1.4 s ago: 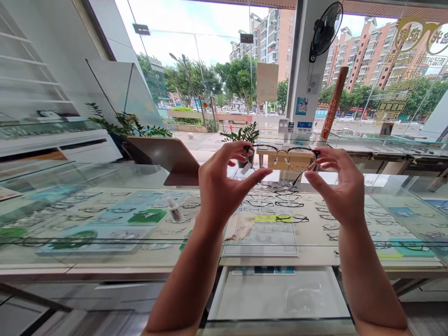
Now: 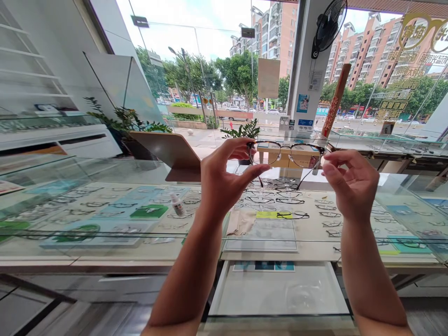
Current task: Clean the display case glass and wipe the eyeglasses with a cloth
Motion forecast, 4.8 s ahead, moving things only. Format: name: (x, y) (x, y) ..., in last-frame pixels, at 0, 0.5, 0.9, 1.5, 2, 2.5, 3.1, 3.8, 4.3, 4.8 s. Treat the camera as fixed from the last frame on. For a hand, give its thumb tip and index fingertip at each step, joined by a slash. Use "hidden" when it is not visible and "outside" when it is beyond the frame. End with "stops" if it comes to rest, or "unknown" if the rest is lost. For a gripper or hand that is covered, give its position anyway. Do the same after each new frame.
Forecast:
black half-rim eyeglasses: (287, 153) (286, 153) (288, 154) (288, 155) (286, 157) (285, 154) (284, 153) (282, 152) (281, 149) (275, 150)
left hand: (271, 164)/(254, 143) (272, 164)/(254, 144) (272, 165)/(257, 144) (275, 165)/(258, 144) (273, 166)/(262, 147) (271, 163)/(258, 145) (274, 165)/(255, 145) (268, 163)/(254, 141) (270, 164)/(251, 134) (265, 160)/(240, 131)
right hand: (322, 164)/(324, 161) (319, 164)/(321, 162) (309, 167)/(316, 150) (308, 168)/(314, 151) (303, 168)/(316, 150) (304, 166)/(313, 152) (303, 167)/(305, 150) (305, 166)/(310, 145) (305, 166)/(312, 140) (303, 165)/(308, 141)

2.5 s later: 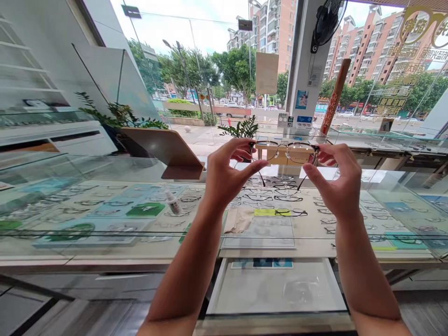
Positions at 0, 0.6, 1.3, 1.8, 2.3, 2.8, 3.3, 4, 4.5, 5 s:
black half-rim eyeglasses: (283, 151) (282, 150) (279, 148) (279, 146) (272, 147) (283, 151) (284, 153) (277, 156) (284, 173) (286, 193)
left hand: (269, 160)/(255, 142) (272, 162)/(252, 141) (265, 160)/(251, 137) (267, 162)/(248, 130) (262, 157)/(236, 126) (271, 164)/(245, 133) (274, 167)/(249, 134) (269, 172)/(240, 135) (255, 155)/(263, 149) (266, 170)/(274, 166)
right hand: (302, 164)/(311, 149) (301, 164)/(303, 147) (303, 163)/(308, 142) (303, 163)/(311, 136) (301, 162)/(306, 137) (320, 149)/(314, 146) (322, 149)/(315, 149) (315, 152)/(309, 152) (283, 184)/(283, 151) (278, 189)/(270, 172)

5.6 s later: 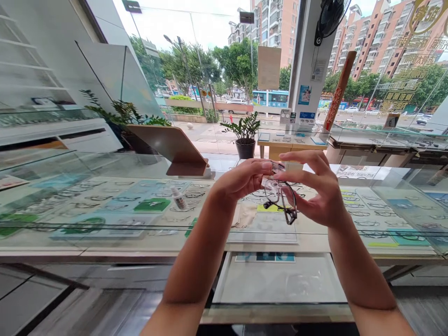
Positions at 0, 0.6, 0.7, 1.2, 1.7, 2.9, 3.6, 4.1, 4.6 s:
black half-rim eyeglasses: (281, 196) (289, 171) (288, 178) (287, 196) (285, 198) hidden hidden hidden hidden
black thin-frame eyeglasses: hidden hidden hidden hidden hidden (282, 189) (271, 192) (264, 195) (263, 199)
left hand: (275, 166)/(282, 173) (280, 172)/(276, 175) (272, 181)/(268, 183) (265, 200)/(263, 202) (266, 203)/(265, 206) (266, 191)/(262, 199) (271, 192)/(261, 207) (265, 198)/(262, 205) (269, 200)/(264, 206)
right hand: (283, 184)/(272, 180) (296, 168)/(291, 170) (298, 175)/(295, 177) (297, 194)/(296, 198) (294, 198)/(293, 201) (289, 196)/(281, 191) (279, 205)/(271, 192) (273, 210)/(266, 194) (275, 212)/(267, 195)

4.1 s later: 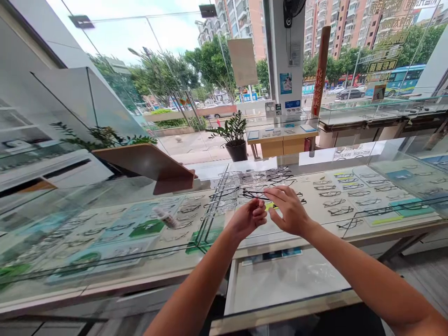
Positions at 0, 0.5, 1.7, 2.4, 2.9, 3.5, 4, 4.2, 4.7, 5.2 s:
black thin-frame eyeglasses: (258, 195) (258, 199) (279, 201) (281, 194) (279, 197) (292, 179) (302, 170) (306, 167) (308, 167) (304, 173)
small spray bottle: (167, 218) (167, 218) (167, 218) (167, 218) (167, 218) (167, 218) (167, 218) (167, 218) (167, 217) (178, 209)
left hand: (261, 197)/(258, 205) (265, 199)/(260, 206) (257, 195)/(257, 199) (262, 198)/(262, 191) (267, 200)/(268, 194) (254, 196)/(254, 197) (152, 217)/(150, 219) (163, 218)/(138, 216) (186, 214)/(167, 211) (192, 206)/(186, 203)
right hand: (270, 208)/(260, 194) (272, 210)/(260, 195) (275, 195)/(279, 201) (283, 188)/(284, 192) (282, 192)/(282, 195) (300, 173)/(294, 178) (308, 166)/(308, 169) (312, 164)/(311, 167) (313, 166)/(311, 167) (303, 173)/(303, 172)

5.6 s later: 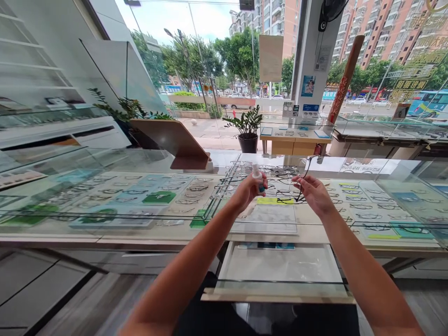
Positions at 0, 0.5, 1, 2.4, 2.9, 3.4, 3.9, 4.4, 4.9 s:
black thin-frame eyeglasses: (301, 183) (284, 196) (281, 202) (299, 181) (299, 182) (297, 184) (295, 186) (297, 186) (292, 192)
beige cleaning cloth: (246, 211) (246, 211) (246, 211) (246, 211) (246, 211) (246, 211) (243, 206) (279, 200) (284, 198)
small spray bottle: (258, 179) (262, 191) (263, 192) hidden (168, 190) stops
left hand: (261, 181)/(263, 178) (262, 181)/(265, 191) (269, 188)/(265, 190) unknown
right hand: (301, 180)/(299, 178) (281, 192)/(281, 195) (277, 197)/(277, 202) (304, 178)/(300, 180) (304, 179)/(299, 180) (300, 181)/(298, 183) (297, 182)/(294, 185) (300, 180)/(295, 183) (291, 184)/(288, 187)

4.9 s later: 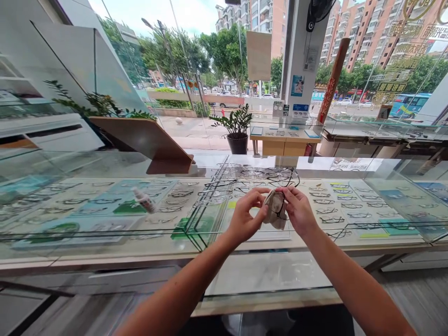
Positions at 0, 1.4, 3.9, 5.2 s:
black thin-frame eyeglasses: (284, 196) (281, 198) (269, 191) (286, 205)
beige cleaning cloth: (275, 209) (273, 213) (261, 211) (278, 222)
left hand: (270, 205)/(263, 211) (282, 211)/(280, 211) (270, 195)/(265, 204) (280, 213)/(279, 221)
right hand: (283, 188)/(280, 190) (280, 195)/(278, 198) (323, 291)/(318, 293) (283, 199)/(285, 202)

